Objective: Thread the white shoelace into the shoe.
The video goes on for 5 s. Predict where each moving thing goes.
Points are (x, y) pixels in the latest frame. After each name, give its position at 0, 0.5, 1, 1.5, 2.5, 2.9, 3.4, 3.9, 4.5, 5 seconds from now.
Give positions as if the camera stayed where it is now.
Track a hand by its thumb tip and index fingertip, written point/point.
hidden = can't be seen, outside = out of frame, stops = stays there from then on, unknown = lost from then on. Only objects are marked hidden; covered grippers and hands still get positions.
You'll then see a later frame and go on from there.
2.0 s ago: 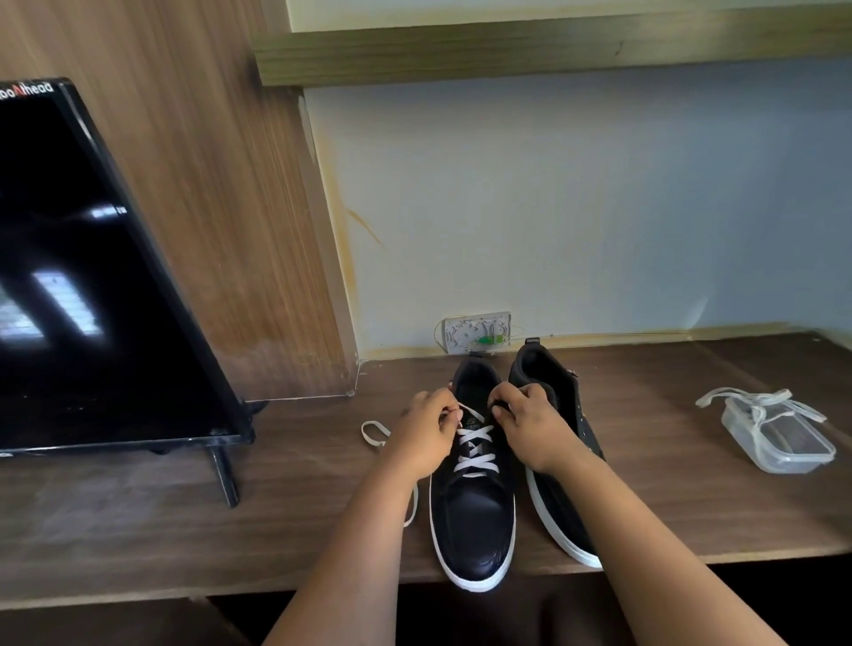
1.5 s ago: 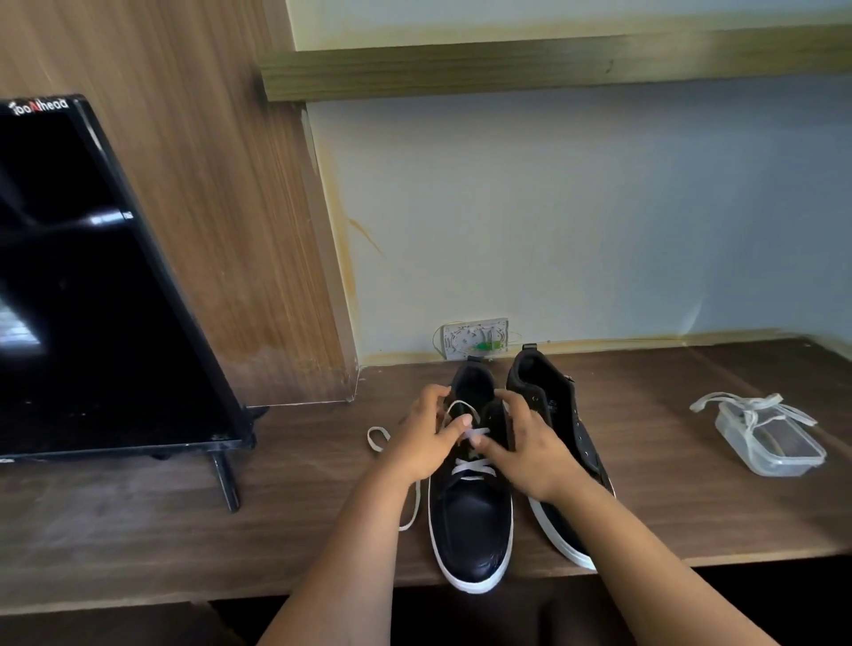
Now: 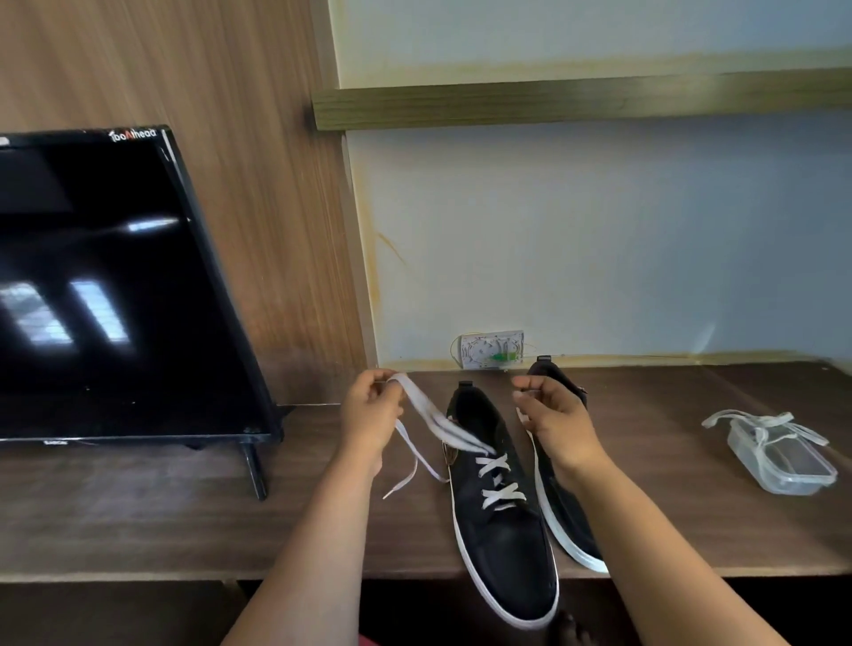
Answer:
white shoelace: (459, 441) (495, 433) (492, 444) (506, 445) (501, 469) (488, 467) (478, 454) (489, 463) (478, 460) (479, 461)
left hand: (397, 383)/(401, 377) (446, 378)/(452, 371) (487, 397)/(477, 376) (470, 399)/(480, 401) (495, 444)/(468, 457) (464, 448)/(465, 446) (377, 404)/(374, 394) (475, 446)/(469, 464) (424, 435)/(414, 453) (440, 435)/(447, 457)
right hand: (514, 397)/(510, 384) (514, 396)/(504, 396) (479, 409)/(467, 404) (519, 433)/(519, 388) (495, 440)/(492, 440) (483, 447)/(480, 448) (483, 445)/(479, 435) (485, 442)/(483, 439) (501, 449)/(486, 423) (492, 444)/(489, 443)

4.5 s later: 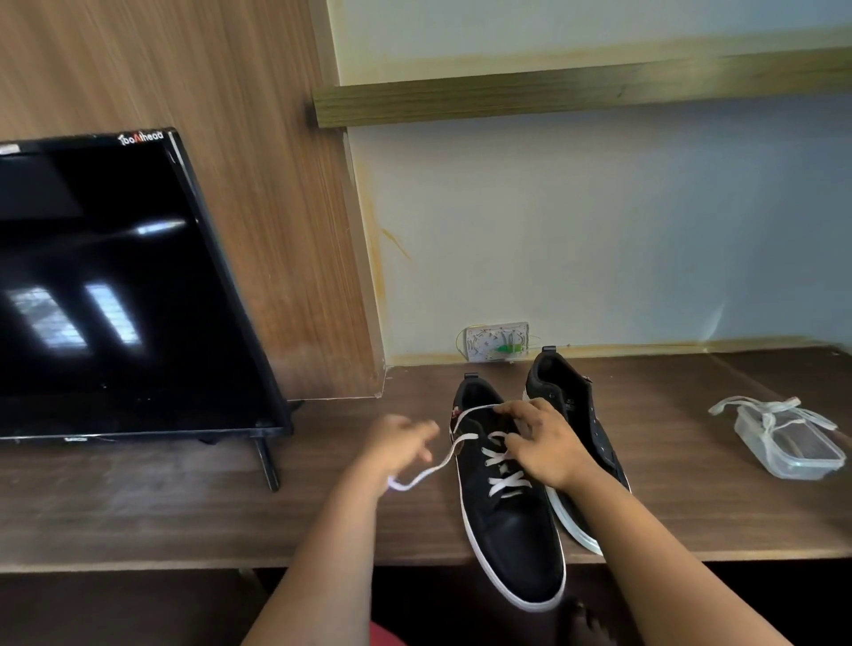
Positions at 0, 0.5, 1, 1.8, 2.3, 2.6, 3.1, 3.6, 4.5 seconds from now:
white shoelace: (485, 449) (485, 450) (493, 457) (504, 453) (479, 468) (499, 455) (460, 472) (487, 480) (497, 466)
left hand: (431, 425)/(421, 443) (446, 425)/(453, 446) (479, 427)/(474, 434) (493, 367)/(525, 395) (426, 374)/(440, 391) (474, 388)/(496, 418) (425, 374)/(443, 377) (463, 377)/(476, 393) (487, 417)/(491, 419)
right hand: (507, 437)/(492, 412) (498, 433)/(495, 432) (498, 429)/(491, 416) (516, 395)/(509, 381) (490, 467)/(478, 453) (495, 416)/(490, 402) (480, 508)/(464, 492) (509, 447)/(523, 450) (507, 417)/(504, 416)

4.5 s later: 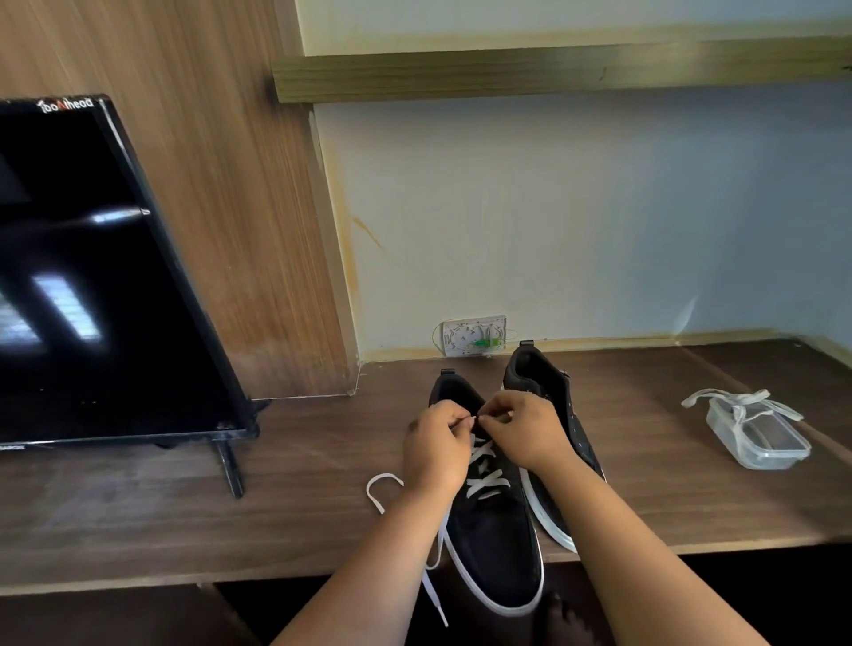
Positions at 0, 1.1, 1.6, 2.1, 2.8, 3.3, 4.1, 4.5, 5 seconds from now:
white shoelace: (474, 466) (475, 470) (485, 453) (493, 431) (478, 453) (485, 459) (489, 489) (504, 474) (486, 471)
left hand: (464, 415)/(468, 417) (482, 420)/(485, 426) (453, 412)/(471, 407) (447, 423)/(470, 411) (441, 427)/(442, 433) (427, 436)/(432, 456) (465, 442)/(476, 443) (433, 425)/(451, 419) (465, 422)/(467, 423)
right hand: (485, 414)/(481, 414) (495, 425)/(502, 399) (556, 379)/(544, 380) (682, 369)/(672, 366) (506, 416)/(509, 418) (510, 410)/(512, 436) (460, 456)/(472, 479) (523, 438)/(523, 454) (490, 394)/(487, 413)

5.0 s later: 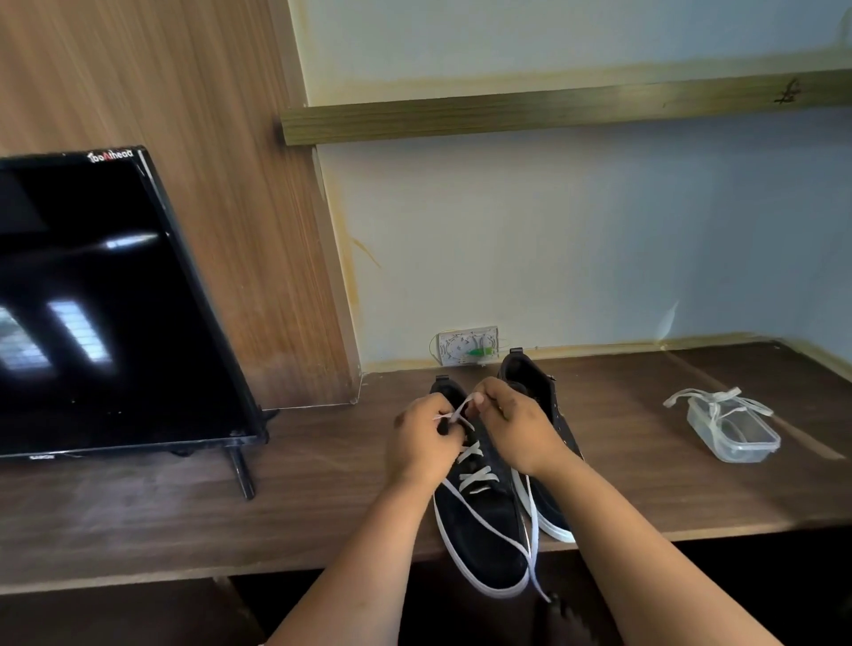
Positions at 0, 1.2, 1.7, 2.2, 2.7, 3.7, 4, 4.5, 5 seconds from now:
white shoelace: (474, 465) (471, 473) (479, 442) (474, 464) (471, 456) stops
left hand: (455, 421)/(456, 422) (468, 416)/(477, 420) (446, 407)/(447, 418) (452, 412)/(452, 418) (418, 450)/(404, 459) (444, 432)/(449, 421) (435, 433)/(441, 424) (444, 438)/(439, 414) (431, 453)/(430, 470)
right hand: (476, 394)/(474, 412) (472, 426)/(467, 412) (523, 375)/(515, 405) (479, 414)/(478, 436) (498, 429)/(505, 423) (469, 422)/(460, 420) (472, 414)/(477, 422) (475, 426)/(485, 421) (483, 429)/(492, 449)

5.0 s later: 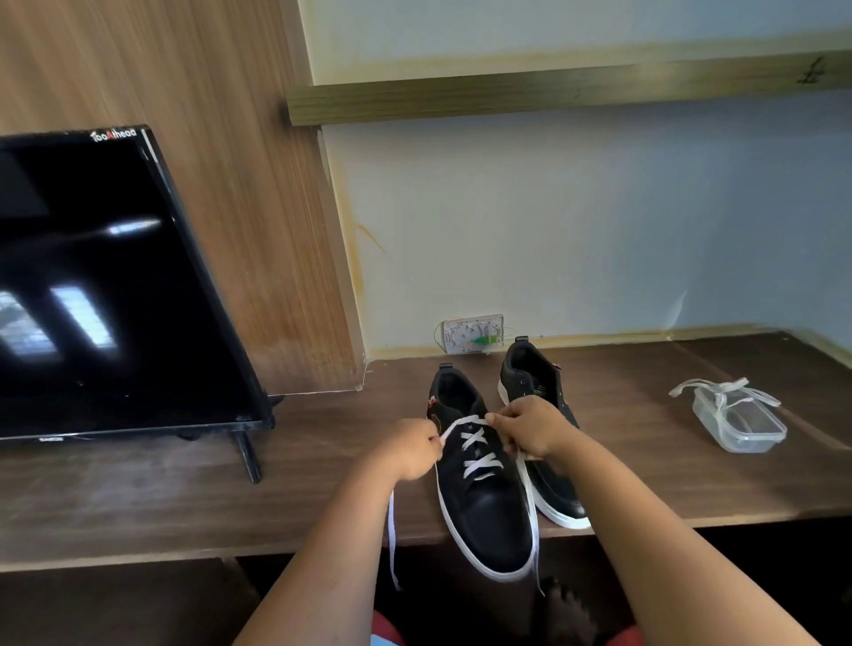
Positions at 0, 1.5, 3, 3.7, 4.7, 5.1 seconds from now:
white shoelace: (475, 438) (474, 459) (472, 456) (472, 447) (480, 448) (485, 433)
left hand: (437, 439)/(435, 456) (473, 421)/(476, 419) (475, 400)/(478, 410) (429, 408)/(434, 412) (495, 419)/(501, 429) (496, 405)/(489, 400)
right hand: (489, 415)/(497, 436) (481, 385)/(481, 406) (471, 414)/(472, 407) (519, 431)/(526, 427) (493, 390)/(492, 413) (487, 433)/(484, 445)

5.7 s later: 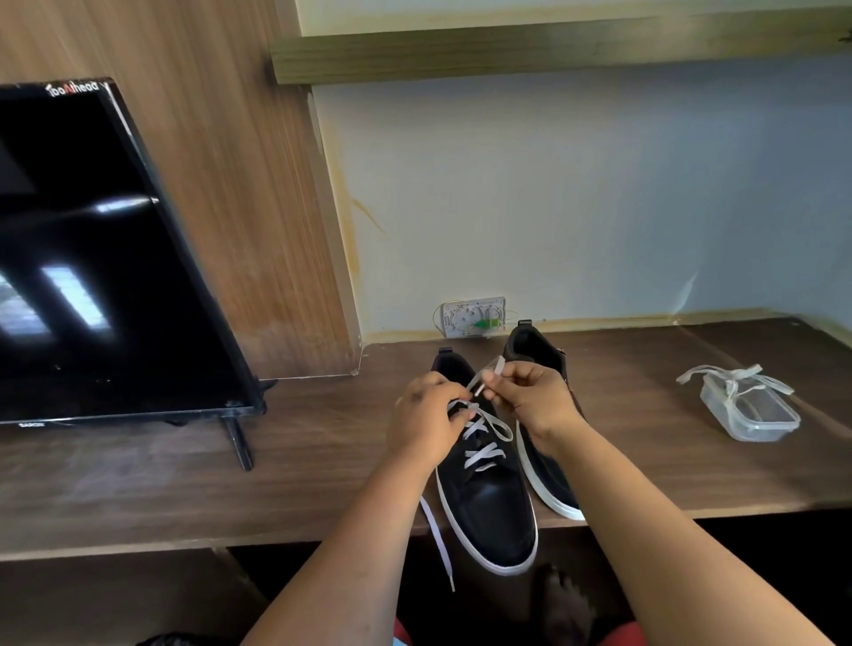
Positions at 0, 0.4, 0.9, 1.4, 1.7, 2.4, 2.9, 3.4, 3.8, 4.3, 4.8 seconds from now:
left hand: (471, 404)/(467, 390) (463, 410)/(467, 403) (466, 407)/(470, 403) (466, 408)/(470, 403) (467, 404)/(469, 406) (471, 412)/(469, 413) (470, 415)/(469, 414) (466, 409)/(463, 408) (474, 411)/(475, 405) stops
right hand: (484, 374)/(483, 380) (481, 394)/(479, 389) (478, 398)/(478, 390) (482, 392)/(477, 392) (486, 403)/(489, 401) (480, 412)/(484, 411) (478, 414)/(489, 412) (481, 407)/(488, 410) (480, 409)/(486, 410) (479, 407)/(481, 403) (476, 400)/(480, 383)

